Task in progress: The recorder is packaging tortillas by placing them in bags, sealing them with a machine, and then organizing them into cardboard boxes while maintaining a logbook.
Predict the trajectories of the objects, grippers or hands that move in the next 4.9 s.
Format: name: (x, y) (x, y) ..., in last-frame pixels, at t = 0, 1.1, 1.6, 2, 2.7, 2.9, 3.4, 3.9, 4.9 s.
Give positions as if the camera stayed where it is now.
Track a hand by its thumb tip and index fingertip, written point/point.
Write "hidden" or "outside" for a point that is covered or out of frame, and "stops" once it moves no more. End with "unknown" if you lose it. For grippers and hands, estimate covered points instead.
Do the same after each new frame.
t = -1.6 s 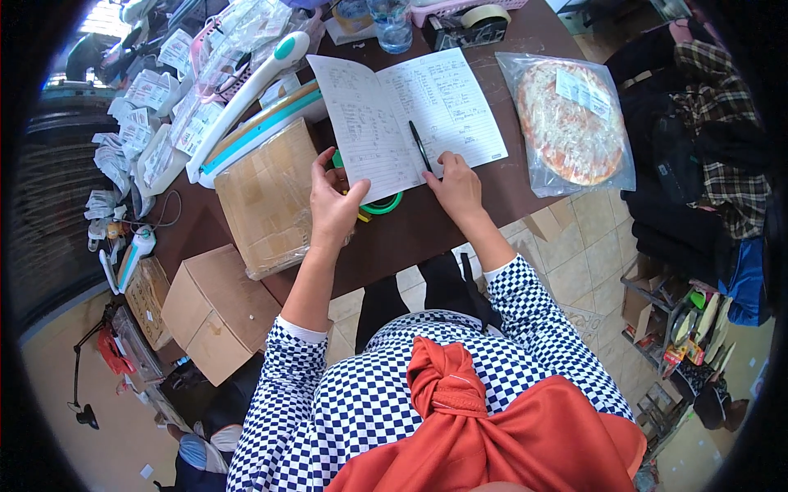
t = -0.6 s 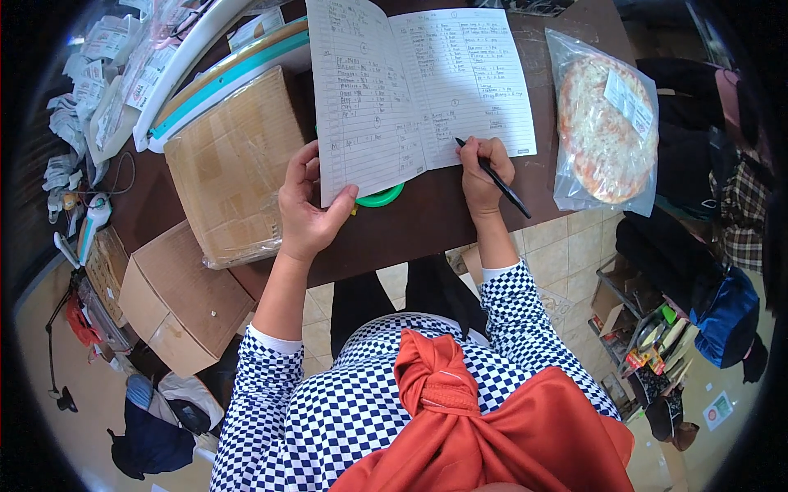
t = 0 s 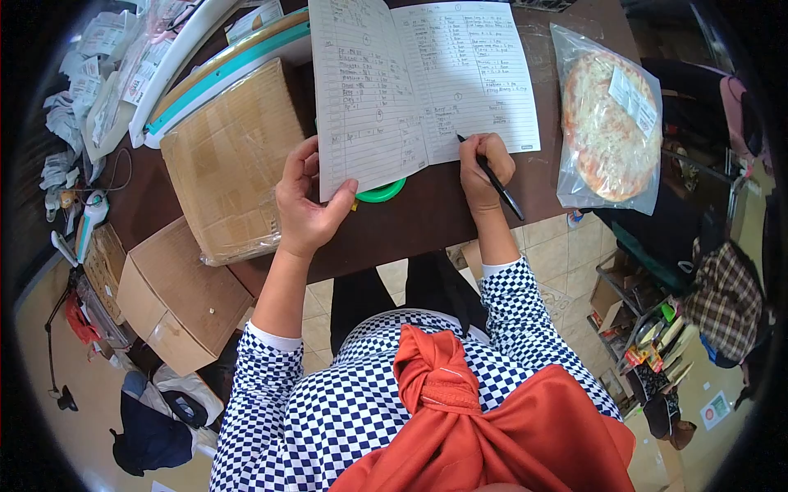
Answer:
red plaid logbook: (419, 92) (464, 84) stops
black pen: (491, 177) (213, 276) (103, 300) (125, 309) (130, 295) (129, 297) (128, 294) (128, 296) (177, 332)
large taped cardboard box: (182, 296) (174, 304) (153, 320) (156, 316) (152, 332) (151, 335) (148, 346) (145, 355) (139, 346)
left hand: (351, 181)/(323, 137) (148, 350)/(140, 338) (175, 356)/(155, 342) (180, 351)/(156, 333) (182, 351)/(154, 335) (183, 351)/(154, 335) (182, 350)/(152, 338) (181, 352)/(152, 337) (179, 350)/(183, 329)
right hand: (474, 136)/(481, 152) (159, 286)/(165, 263) (96, 317)/(104, 309) (129, 321)/(134, 323) (133, 306)/(136, 309) (131, 307)/(135, 309) (130, 304)/(134, 308) (126, 304)/(134, 310) (140, 249)/(147, 240)

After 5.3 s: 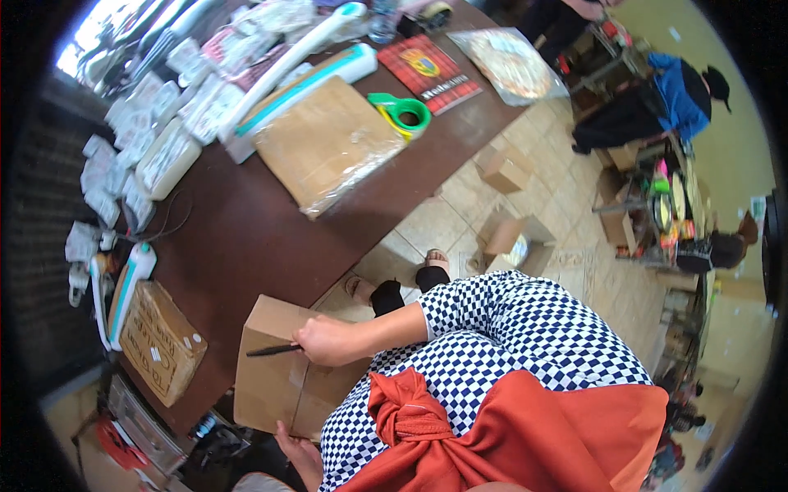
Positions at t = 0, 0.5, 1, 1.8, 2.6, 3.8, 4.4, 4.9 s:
black pen: (276, 349) (393, 250) (515, 182) (481, 156) (529, 261) (411, 174) (450, 184) (480, 192)
large taped cardboard box: (295, 369) (393, 273) (487, 179) (474, 146) (479, 137) stops
larger open box of tortillas: hidden (402, 175) (402, 175) (402, 175) (402, 175) (398, 168) (457, 177) (457, 177)
smaller open box of tortillas: (515, 246) (515, 246) (515, 246) (515, 246) (515, 246) (515, 246) (511, 244) (497, 205)
left hand: (277, 423)/(280, 411) (336, 325)/(319, 307) (460, 178)/(446, 166) (455, 141)/(446, 135) (428, 255)/(448, 231) (377, 218)/(388, 173) (384, 206)/(396, 165) (380, 210)/(391, 169)
right hand: (310, 347)/(312, 346) (409, 261)/(412, 262) (511, 184)/(507, 195) (481, 161)/(481, 164) (524, 263)/(517, 268) (422, 182)/(422, 181) (501, 228)/(513, 231) (480, 199)/(481, 202)

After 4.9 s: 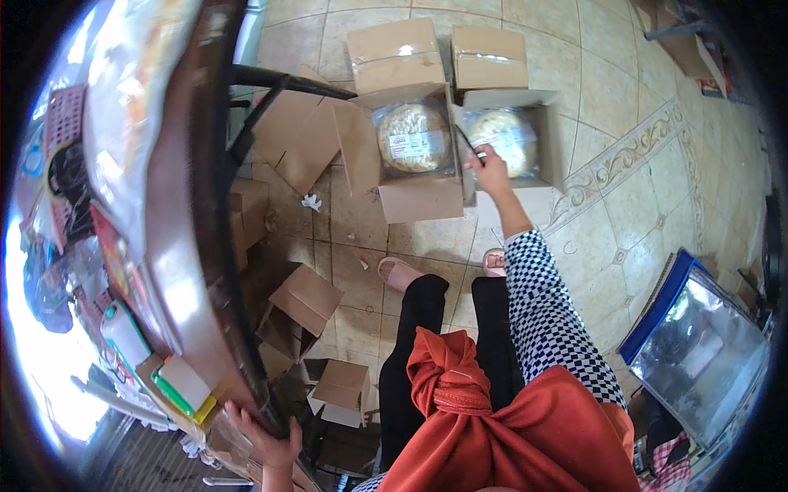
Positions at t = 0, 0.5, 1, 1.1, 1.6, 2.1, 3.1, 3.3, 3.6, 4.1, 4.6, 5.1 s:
red plaid logbook: (113, 256) (113, 256) (123, 280) (121, 285) (118, 311) (113, 334) outside outside hidden hidden hidden hidden
black pen: (468, 143) (242, 241) (226, 286) (241, 301) (207, 302) (203, 326) hidden hidden hidden hidden hidden hidden
smaller open box of tortillas: (507, 143) (479, 158) (479, 158) (479, 158) (479, 158) (479, 158) hidden hidden hidden hidden hidden hidden
empty brown cardboard box: hidden hidden hidden hidden hidden hidden (439, 426) (439, 426) (439, 426) (439, 426) (445, 424) (395, 428)
left hand: (287, 421)/(242, 408) (319, 421)/(276, 398) (209, 307)/(155, 291) (205, 310)/(155, 298) (204, 342)/(181, 341) (195, 355)/(189, 352) outside outside outside (489, 460)/(498, 455) (482, 424)/(489, 418) (510, 412)/(513, 407)
right hand: (474, 156)/(482, 155) (266, 290)/(279, 274) (253, 325)/(269, 322) (267, 338)/(283, 332) (223, 327)/(236, 307) (223, 346)/(216, 321) outside outside outside (409, 459)/(404, 449) (423, 399)/(417, 392) (366, 405)/(364, 401)

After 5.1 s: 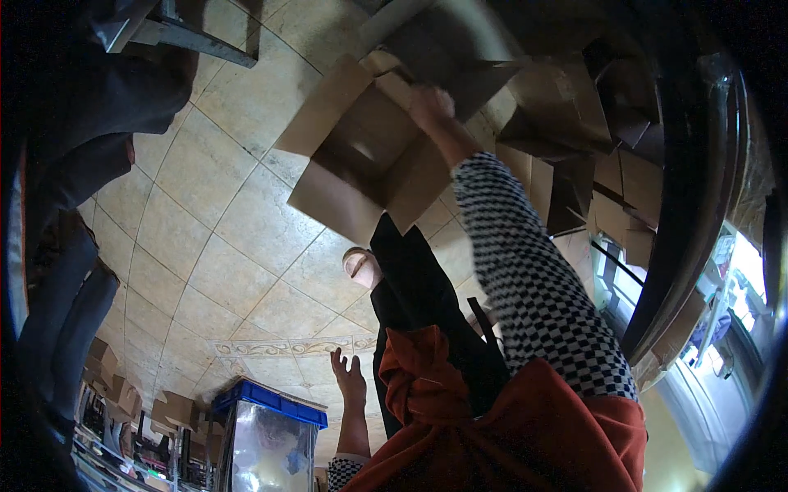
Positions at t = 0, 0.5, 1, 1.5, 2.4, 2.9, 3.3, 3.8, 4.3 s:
empty brown cardboard box: (367, 150) (443, 176) (455, 192) (517, 178) hidden hidden hidden hidden hidden
empty cardboard box with grey interior: (446, 47) (539, 122) (524, 116) hidden hidden hidden hidden hidden hidden
left hand: (357, 359)/(339, 348) (348, 366)/(331, 355) (344, 369)/(329, 359) (344, 368)/(329, 358) (333, 377)/(315, 366) (330, 380)/(315, 371) (315, 403)/(321, 409) unknown
right hand: (422, 100)/(423, 97) (500, 148)/(501, 138) (499, 160)/(502, 150) (610, 191)/(619, 184) (577, 216)/(585, 209) (561, 197)/(569, 190) (497, 215)/(499, 200) unknown

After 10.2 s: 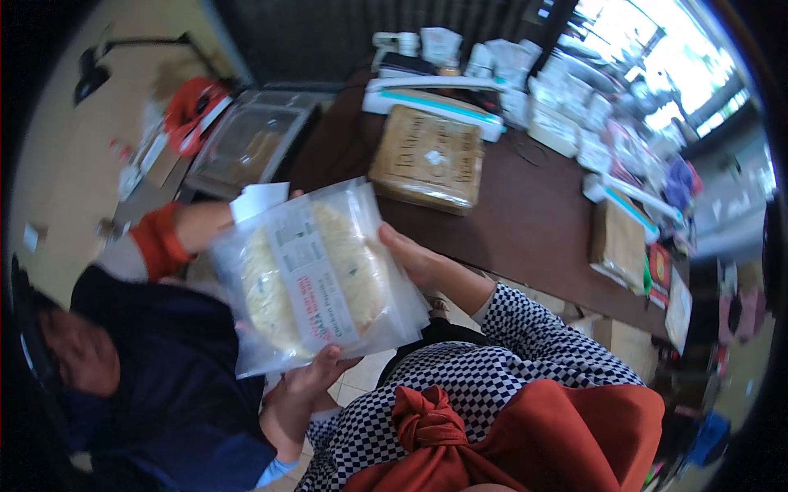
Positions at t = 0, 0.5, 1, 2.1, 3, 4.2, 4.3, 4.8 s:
stack of bagged tortillas: (318, 278) (457, 237) (535, 185) (534, 172) stops
single bag of tortillas: hidden hidden hidden (639, 165) (672, 237) (625, 231) (622, 231) (631, 227)
white and teal heat sealer: (633, 203) (633, 203) (633, 203) (633, 203) (633, 203) (633, 203) (633, 203) (614, 211)
left hand: (347, 353)/(339, 320) (392, 279)/(400, 270) (516, 228)/(523, 217) (581, 170)/(576, 146) (648, 178)/(646, 181) (626, 243)/(627, 221) (631, 250)/(631, 228) (633, 223)/(632, 208)
right hand: (377, 227)/(361, 231) (523, 195)/(500, 194) (544, 154)/(533, 154) (692, 183)/(688, 181) (695, 243)/(690, 237) (641, 223)/(642, 229) (647, 202)/(647, 210) (629, 194)/(626, 206)

